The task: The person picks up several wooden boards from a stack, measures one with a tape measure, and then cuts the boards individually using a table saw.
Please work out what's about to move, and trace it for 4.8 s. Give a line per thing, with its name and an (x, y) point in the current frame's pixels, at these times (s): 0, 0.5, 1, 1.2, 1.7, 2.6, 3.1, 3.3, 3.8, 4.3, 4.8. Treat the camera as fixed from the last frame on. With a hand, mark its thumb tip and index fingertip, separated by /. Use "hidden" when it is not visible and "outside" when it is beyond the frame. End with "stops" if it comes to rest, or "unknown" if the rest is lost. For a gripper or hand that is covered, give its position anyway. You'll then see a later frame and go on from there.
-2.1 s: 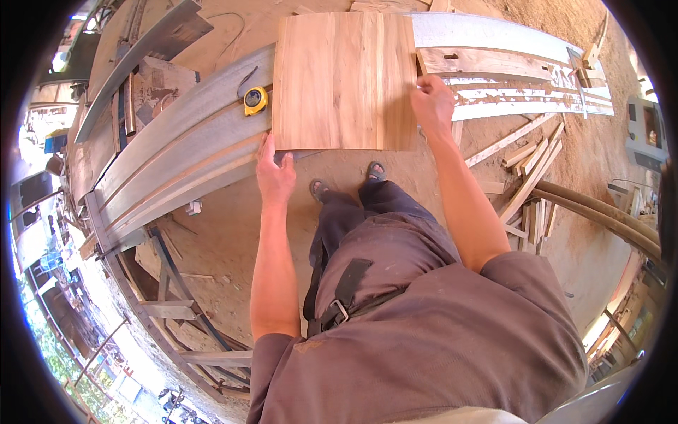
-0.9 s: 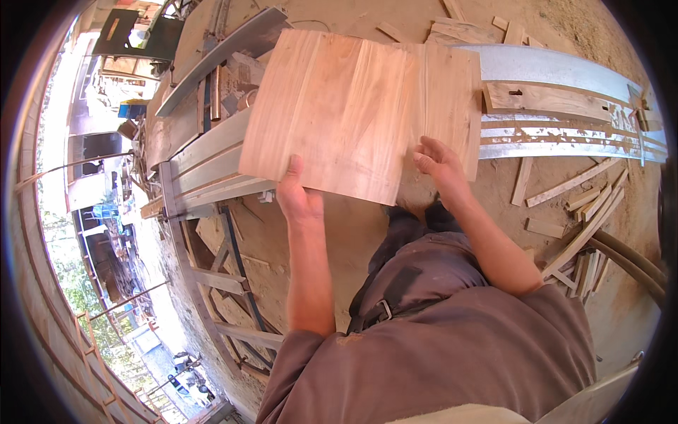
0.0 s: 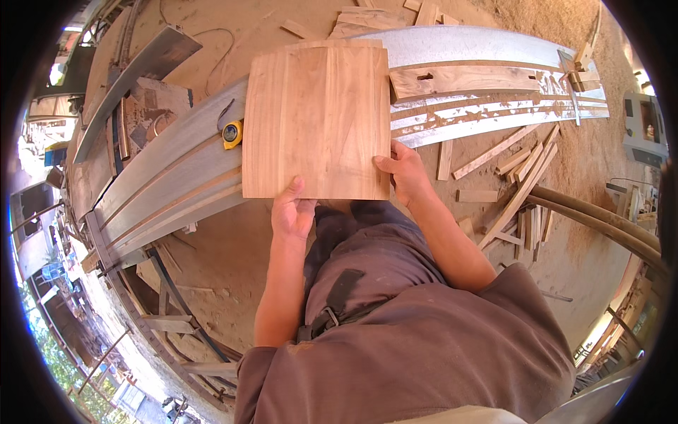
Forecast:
square glued wooden panel: (317, 121) (319, 119) (321, 117) (320, 117) (319, 121) (298, 139) (211, 148) (193, 166) (178, 198) (186, 193) (186, 178)
left hand: (300, 178)/(299, 166) (319, 158)/(308, 139) (341, 99)/(331, 77) (342, 103)/(332, 77) (317, 95)/(316, 79) (214, 162)/(214, 156) (153, 230)/(161, 209) (149, 250)/(155, 229) (151, 280)/(154, 256) (157, 276)/(160, 252) (144, 245)/(135, 224)
right hand: (377, 159)/(374, 143) (379, 170)/(395, 138) (381, 150)/(398, 124) (383, 150)/(397, 126) (387, 141)/(396, 122) (378, 151)/(383, 128) (341, 144)/(333, 113) (322, 156)/(308, 126) (292, 177)/(276, 147) (306, 174)/(289, 142) (309, 167)/(297, 139)

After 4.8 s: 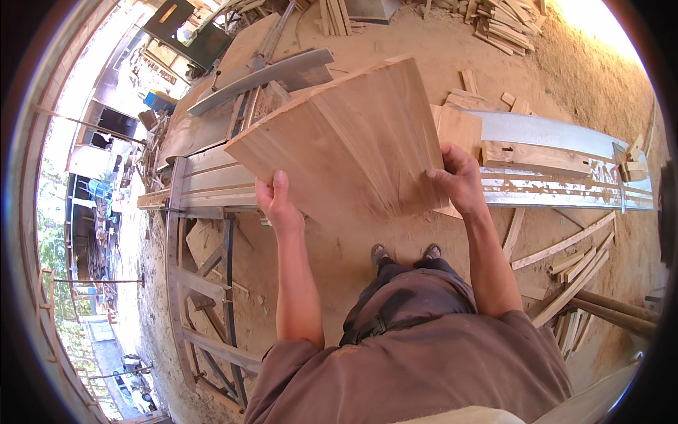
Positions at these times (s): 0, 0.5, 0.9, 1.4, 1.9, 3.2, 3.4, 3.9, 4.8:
square glued wooden panel: (344, 143) (386, 154) (393, 149) (394, 148) (397, 152) (377, 157) (371, 159) (351, 174) (368, 158)
left hand: (278, 172)/(274, 158) (327, 145)/(289, 129) (408, 149)/(389, 110) (408, 148)/(389, 114) (409, 146)/(392, 116) (344, 93)/(336, 92) (330, 97)/(328, 97) (321, 115)/(322, 109) (284, 122)/(282, 118)
right hand: (426, 173)/(424, 153) (437, 162)/(442, 142) (436, 165)/(441, 143) (436, 165)/(440, 143) (435, 164)/(439, 145) (462, 179)/(463, 171) (462, 174)/(462, 167) (451, 170)/(451, 165) (463, 145)/(455, 129)

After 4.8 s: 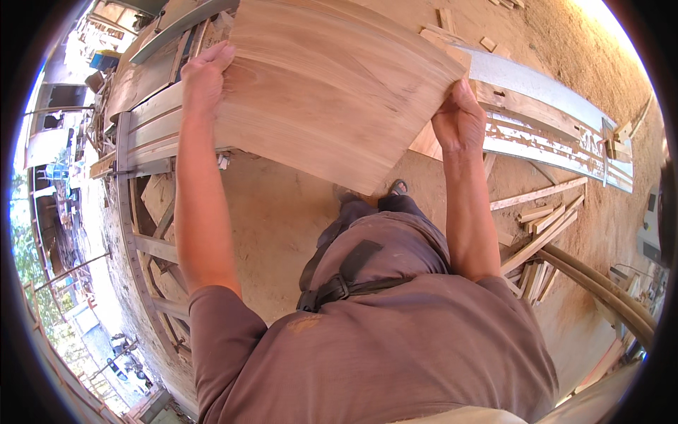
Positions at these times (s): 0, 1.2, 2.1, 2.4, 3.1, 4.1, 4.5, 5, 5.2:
square glued wooden panel: (337, 85) (363, 72) (451, 119) (452, 116) (339, 108) (384, 81) (390, 83) (403, 98) (403, 97)
left hand: (229, 48)/(228, 43) (260, 18)/(252, 15) (443, 175)/(447, 147) (448, 202)/(457, 165) (319, 174)/(305, 137) (352, 165)/(347, 130) (352, 161)/(346, 127) (315, 139)/(308, 120) (320, 139)/(314, 120)
right hand: (460, 80)/(449, 61) (481, 85)/(479, 62) (510, 174)/(508, 165) (508, 176)/(513, 166) (410, 140)/(394, 132) (446, 129)/(437, 107) (449, 127)/(443, 105) (459, 124)/(457, 108) (460, 120)/(458, 105)

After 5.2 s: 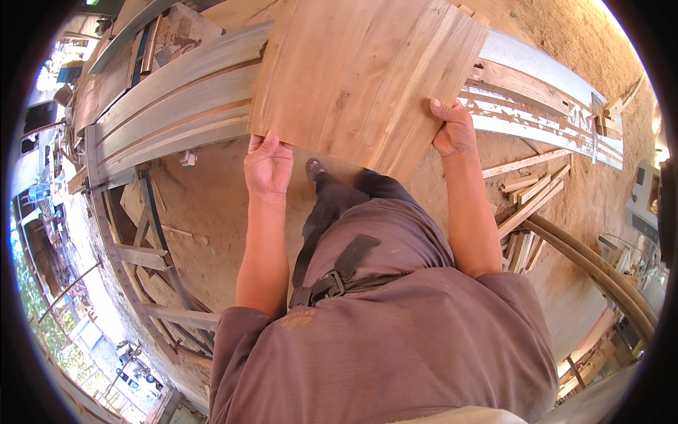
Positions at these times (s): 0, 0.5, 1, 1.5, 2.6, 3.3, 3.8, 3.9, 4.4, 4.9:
square glued wooden panel: (362, 76) (366, 89) (359, 79) (352, 80) (355, 75) (369, 74) (384, 65) (386, 61) (423, 34) (423, 34)
left hand: (272, 133)/(265, 112) (298, 136)/(301, 132) (356, 113)/(347, 117) (376, 95)/(367, 104) (415, 102)/(408, 108) (299, 117)/(280, 96) (308, 123)/(295, 85) (306, 127)/(297, 92) (318, 160)/(322, 141) (212, 216)/(204, 209)
right hand: (431, 98)/(429, 80) (422, 90)/(424, 80) (414, 141)/(428, 119) (407, 141)/(421, 119) (408, 140)/(422, 118) (403, 157)/(431, 128) (406, 149)/(442, 123) (405, 143)/(438, 117) (326, 163)/(318, 132) (216, 202)/(200, 198)

